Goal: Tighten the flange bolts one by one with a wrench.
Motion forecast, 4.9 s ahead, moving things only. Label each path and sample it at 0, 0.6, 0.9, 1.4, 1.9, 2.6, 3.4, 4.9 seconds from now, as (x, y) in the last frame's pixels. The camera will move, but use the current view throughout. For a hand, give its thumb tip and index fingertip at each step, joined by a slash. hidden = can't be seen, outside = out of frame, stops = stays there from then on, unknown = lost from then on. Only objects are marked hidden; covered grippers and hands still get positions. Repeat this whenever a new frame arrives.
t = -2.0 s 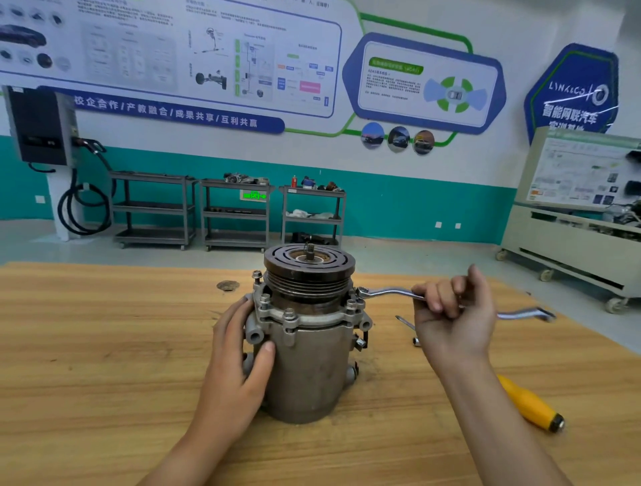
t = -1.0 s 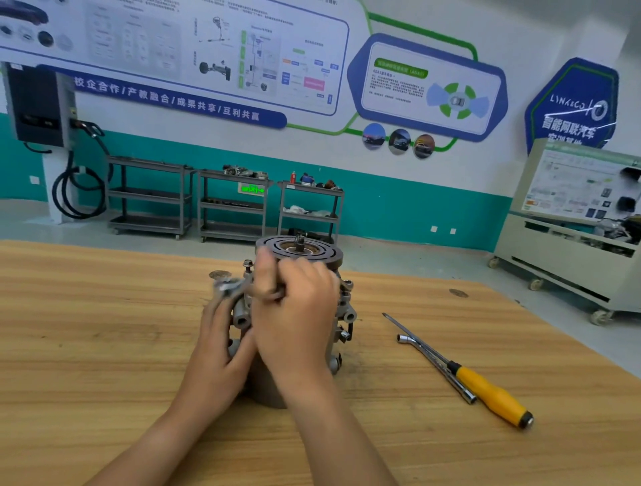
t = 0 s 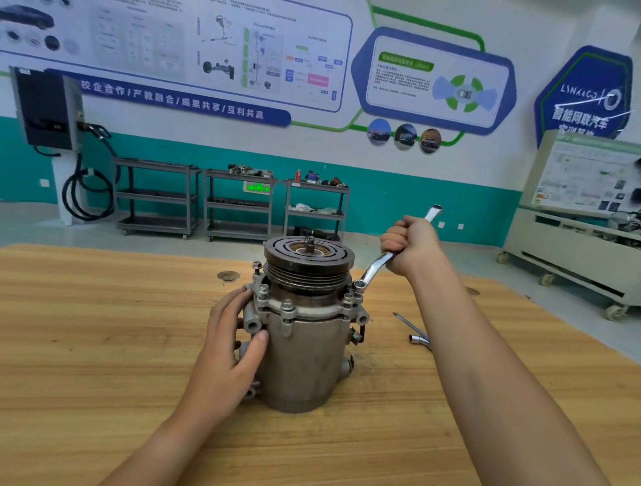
silver offset ring wrench: (399, 246) (365, 239) (365, 249) (393, 264) (461, 312) (284, 305) (425, 260) (283, 321)
right hand: (396, 220)/(404, 226) (348, 211)/(360, 217) (346, 223)/(359, 228) (390, 243)/(404, 254) (494, 276)/(466, 301) (268, 265)/(275, 309) (437, 236)/(439, 245) (272, 280)/(277, 323)

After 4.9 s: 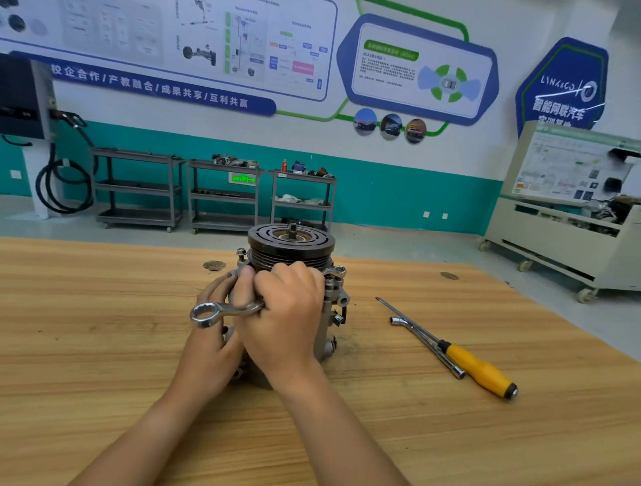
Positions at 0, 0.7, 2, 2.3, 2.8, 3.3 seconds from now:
silver offset ring wrench: (266, 302) (397, 239) (262, 300) (359, 209) (402, 238) (341, 238)
left hand: (253, 314)/(247, 284) (246, 309)/(241, 274) (255, 322)/(262, 303) (253, 309)/(238, 272) stops
right hand: (255, 264)/(261, 304) (409, 213)/(413, 222) (246, 265)/(252, 305) (325, 173)/(322, 235) (421, 204)/(423, 222) (336, 198)/(351, 211)

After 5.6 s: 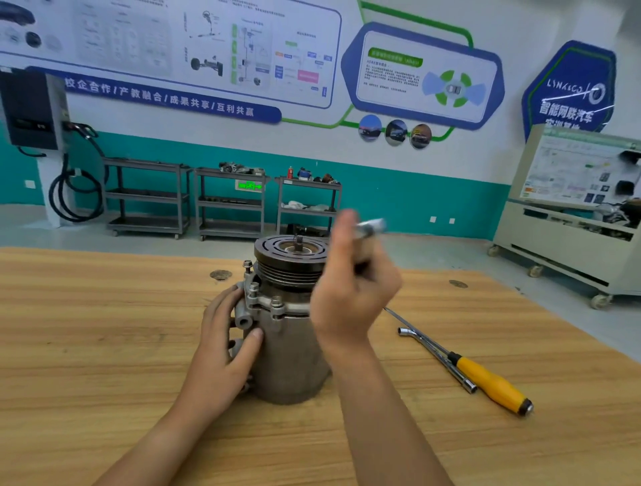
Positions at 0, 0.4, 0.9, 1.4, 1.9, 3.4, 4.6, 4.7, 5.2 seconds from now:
silver offset ring wrench: (361, 251) (420, 254) (390, 268) (437, 325) (275, 318) (422, 283) (427, 253) (407, 256) (374, 264)
left hand: (254, 324)/(242, 281) (258, 324)/(246, 287) (258, 325)/(246, 288) (260, 326)/(247, 287) (254, 333)/(249, 293) (256, 331)/(247, 286) (263, 338)/(247, 285) stops
right hand: (336, 208)/(315, 260) (449, 221)/(445, 242) (398, 245)/(410, 259) (446, 298)/(432, 334) (257, 272)/(278, 318) (440, 252)/(439, 282) (449, 220)/(444, 234) (423, 226)/(421, 238) (374, 241)/(388, 254)

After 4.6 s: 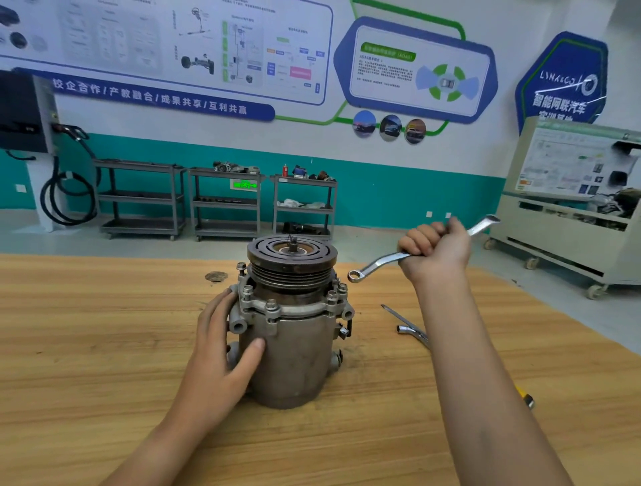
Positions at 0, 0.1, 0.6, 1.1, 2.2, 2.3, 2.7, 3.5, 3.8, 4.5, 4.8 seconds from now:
silver offset ring wrench: (425, 250) (405, 253) (372, 262) (417, 337) (390, 248) (381, 246) (377, 245) (436, 298) (335, 351) (445, 232) (414, 257)
right hand: (447, 216)/(441, 231) (421, 222)/(418, 234) (371, 238)/(386, 251) (402, 300)/(391, 343) (406, 217)/(402, 227) (388, 215)/(392, 226) (375, 214)/(389, 226) (451, 263)/(445, 288) (304, 306)/(316, 352) (472, 179)/(437, 225) (434, 223)/(434, 241)

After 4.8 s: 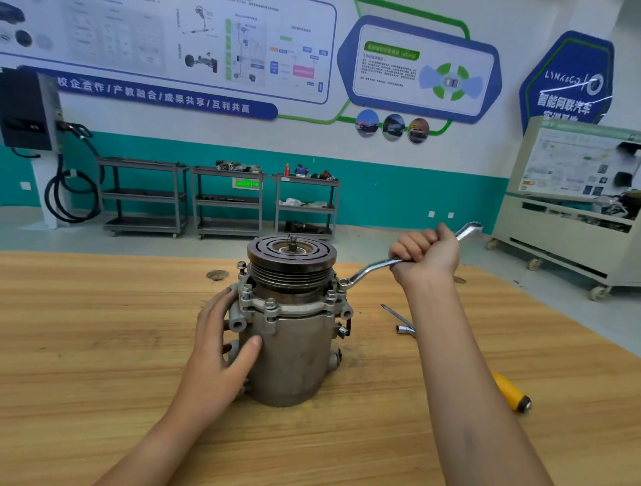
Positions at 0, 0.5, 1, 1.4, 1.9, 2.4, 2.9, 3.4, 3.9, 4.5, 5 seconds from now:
silver offset ring wrench: (413, 258) (387, 265) (432, 322) (269, 324) (456, 275) (402, 254) (390, 245) (403, 273) (389, 342) (270, 309) (426, 280)
left hand: (255, 334)/(239, 288) (254, 334)/(240, 290) (256, 334)/(239, 289) (260, 331)/(247, 307) (255, 333)/(238, 289) (256, 341)/(240, 289) (255, 339)/(241, 287) (257, 339)/(242, 288) (257, 333)/(240, 289) (255, 341)/(246, 290) (255, 335)/(240, 289)
right hand: (433, 223)/(432, 242) (392, 242)/(405, 254) (444, 280)/(431, 326) (242, 291)/(258, 331) (507, 245)/(490, 278) (419, 218)/(429, 240) (398, 205)/(411, 226) (419, 244)/(431, 267) (365, 314)/(358, 348) (250, 279)/(264, 305) (457, 239)/(407, 269)

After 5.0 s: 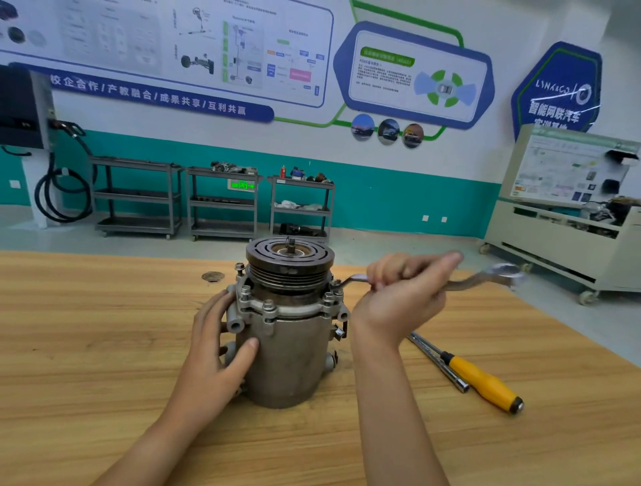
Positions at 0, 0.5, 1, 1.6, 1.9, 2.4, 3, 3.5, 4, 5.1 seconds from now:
silver offset ring wrench: (423, 283) (415, 259) (379, 260) (410, 337) (268, 320) (306, 272) (398, 257) (371, 249) (375, 248) (383, 252)
right hand: (453, 243)/(404, 271) (437, 231)/(428, 244) (387, 234)/(394, 249) (398, 288)/(383, 333) (258, 280)/(262, 321) (288, 227)/(275, 277) (409, 228)/(413, 247) (367, 218)/(384, 236) (372, 219)/(388, 235) (375, 224)/(394, 243)

